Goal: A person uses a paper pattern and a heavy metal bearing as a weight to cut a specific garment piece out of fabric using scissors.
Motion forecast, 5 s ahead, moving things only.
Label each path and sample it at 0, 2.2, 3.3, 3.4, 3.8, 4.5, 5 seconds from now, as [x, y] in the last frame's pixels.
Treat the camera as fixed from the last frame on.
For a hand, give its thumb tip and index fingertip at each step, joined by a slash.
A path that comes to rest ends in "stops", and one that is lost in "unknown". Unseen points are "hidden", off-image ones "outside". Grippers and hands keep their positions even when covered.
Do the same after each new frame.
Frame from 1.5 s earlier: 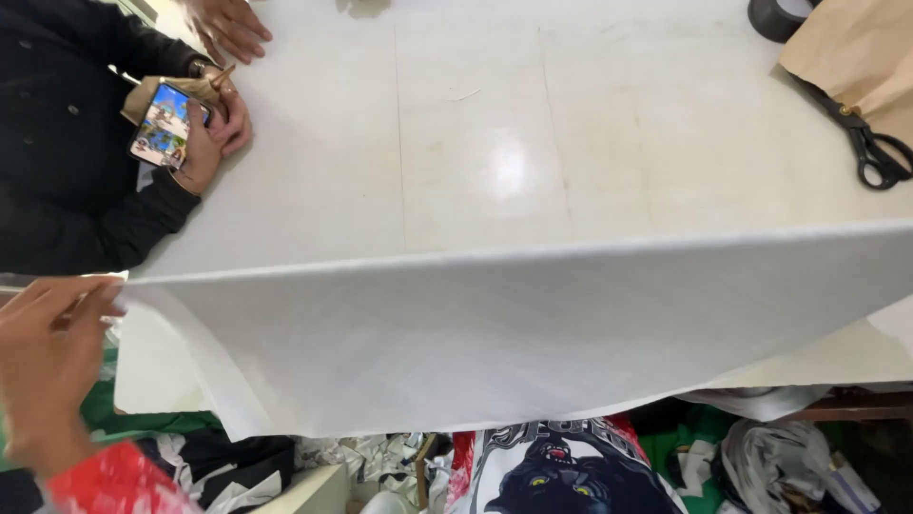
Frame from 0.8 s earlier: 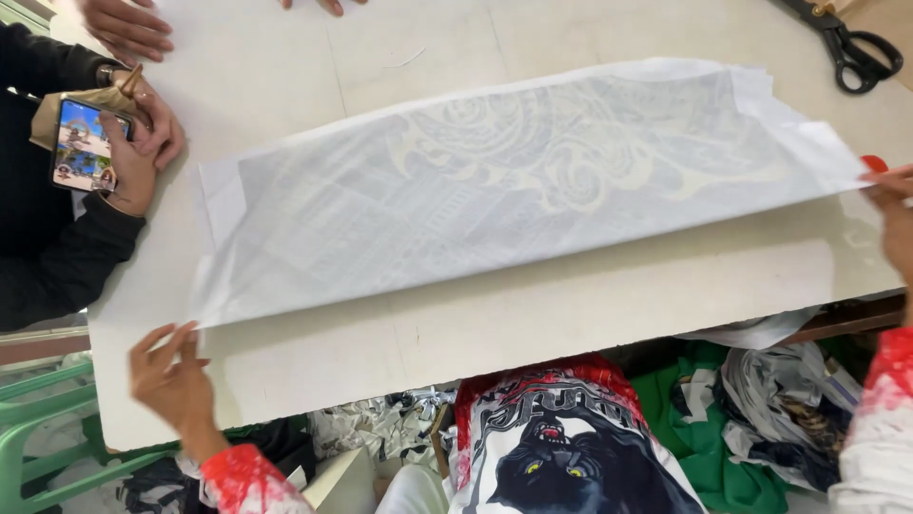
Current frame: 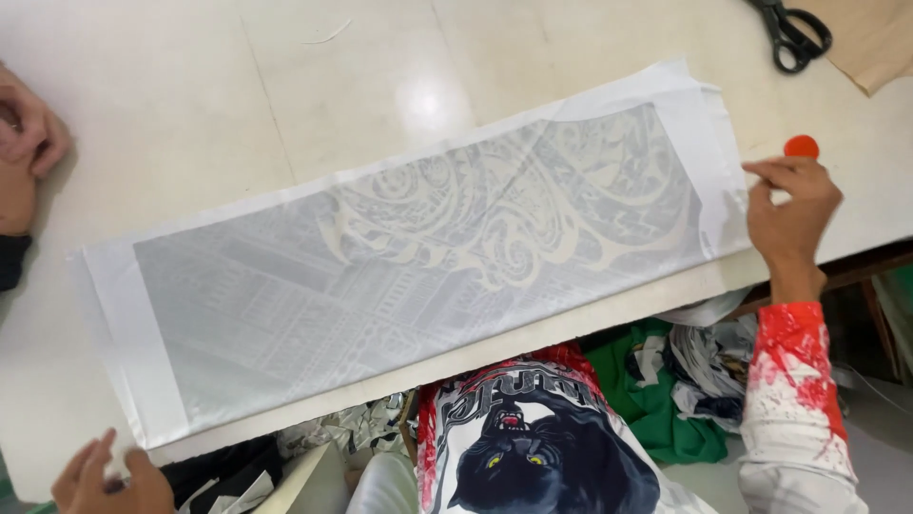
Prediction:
red tailor's chalk: [802, 148] [802, 148] [802, 148] [802, 148] [802, 148] [784, 181] [822, 173]
left hand: [130, 451]/[111, 435] [135, 448]/[109, 453] [156, 410]/[112, 441] [155, 411]/[117, 440] [149, 422]/[117, 444] [298, 431]/[261, 471] [344, 409]/[312, 441]
right hand: [766, 182]/[746, 164] [735, 234]/[763, 210] [741, 250]/[765, 222] [743, 244]/[766, 227] [740, 246]/[777, 228] [810, 204]/[822, 181] [780, 205]/[786, 185]

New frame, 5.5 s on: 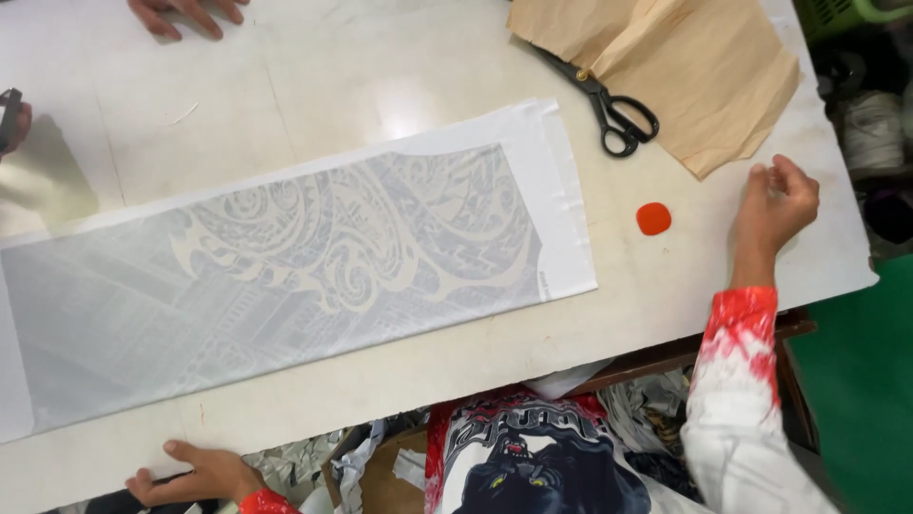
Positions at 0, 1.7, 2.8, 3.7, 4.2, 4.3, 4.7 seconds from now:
brown paper pattern: [671, 69] [602, 394] [352, 266] [347, 262] [357, 259] stops
left hand: [165, 448]/[142, 469] [323, 339]/[437, 286] [254, 345]/[241, 341] [230, 333]/[215, 332] [233, 347]/[219, 338] stops

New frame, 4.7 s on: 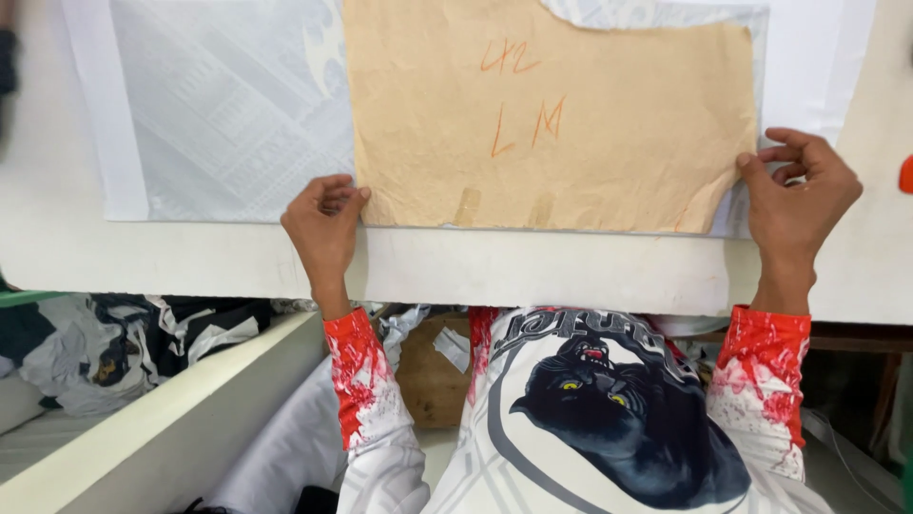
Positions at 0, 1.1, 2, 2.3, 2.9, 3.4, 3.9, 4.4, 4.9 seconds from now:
brown paper pattern: [549, 117] [553, 134] [548, 134] stops
left hand: [363, 192]/[352, 182] [365, 207]/[354, 199] [362, 209]/[356, 198] [358, 208]/[353, 199] stops
right hand: [745, 156]/[765, 135] [767, 158]/[774, 153] [737, 148]/[752, 147] [745, 145]/[757, 134] [755, 149]/[767, 137] [756, 144]/[768, 128] [751, 145]/[763, 127] [740, 145]/[751, 123] [745, 144]/[754, 126]

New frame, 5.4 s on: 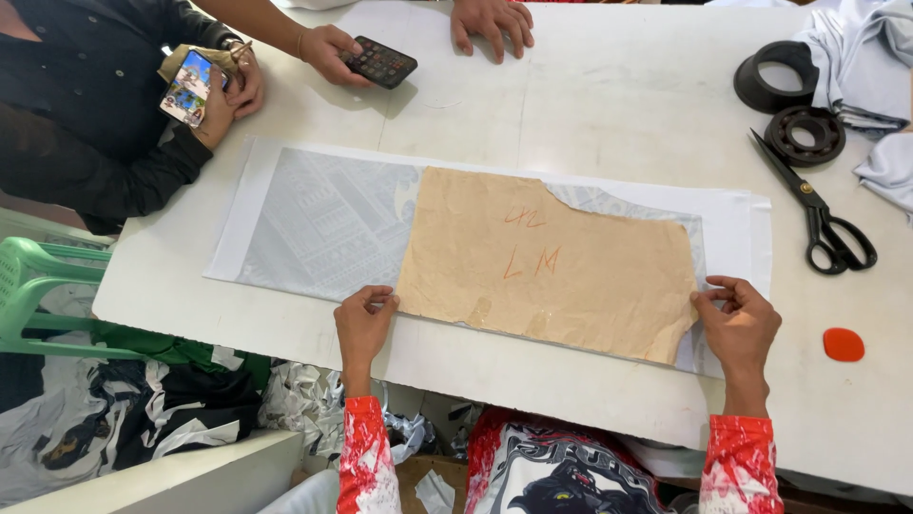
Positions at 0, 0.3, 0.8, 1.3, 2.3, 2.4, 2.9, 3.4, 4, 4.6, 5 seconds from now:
right hand: [699, 296]/[707, 284] [698, 295]/[706, 283] [697, 294]/[701, 284] [696, 297]/[695, 281] [707, 301]/[711, 283] [708, 301]/[711, 284] [704, 302]/[711, 285] [704, 301]/[709, 286] [703, 314]/[711, 314] [707, 313]/[722, 308] [713, 317]/[719, 316]

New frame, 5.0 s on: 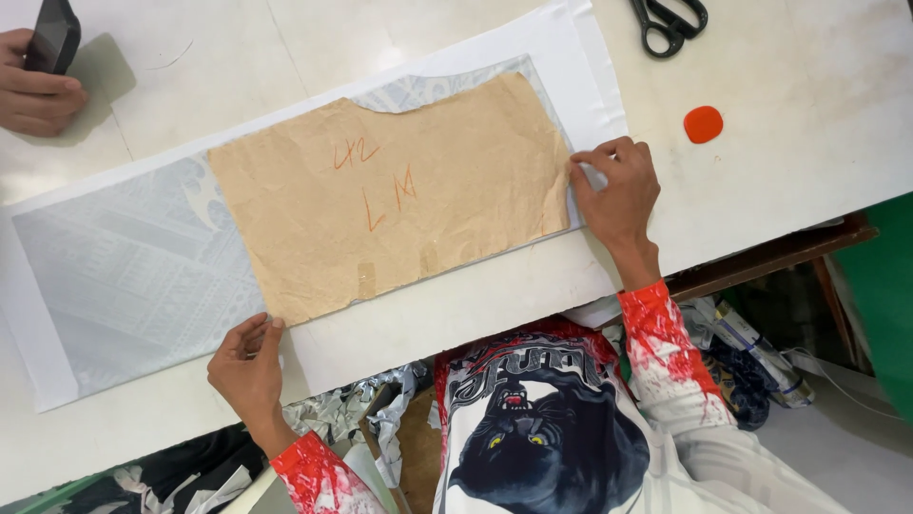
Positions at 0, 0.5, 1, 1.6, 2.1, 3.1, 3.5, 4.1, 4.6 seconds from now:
right hand: [575, 164]/[580, 161] [573, 179]/[572, 169] [568, 180]/[573, 165] [574, 159]/[585, 160] [570, 161]/[577, 157] [573, 178]/[573, 165] [570, 177]/[571, 162] [567, 178]/[568, 162] [557, 184]/[565, 159]

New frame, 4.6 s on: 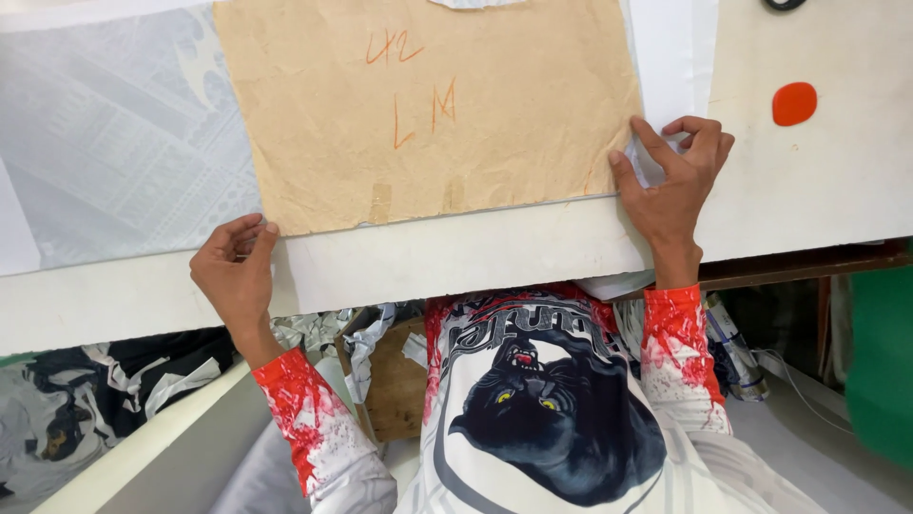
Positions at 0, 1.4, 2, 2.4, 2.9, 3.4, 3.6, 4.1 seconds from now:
brown paper pattern: [432, 107] [445, 102] [456, 109] [443, 105] [432, 124] stops
left hand: [275, 227]/[258, 217] [270, 225]/[258, 215] [270, 226]/[262, 216] [260, 238]/[241, 223] [276, 279]/[270, 280] [266, 283]/[263, 288] [262, 279]/[262, 283] [253, 269]/[266, 280]
right hand: [616, 143]/[635, 115] [615, 158]/[631, 128] [616, 156]/[632, 126] [642, 152]/[659, 126] [823, 43]/[834, 26] outside outside [591, 61]/[580, 16]

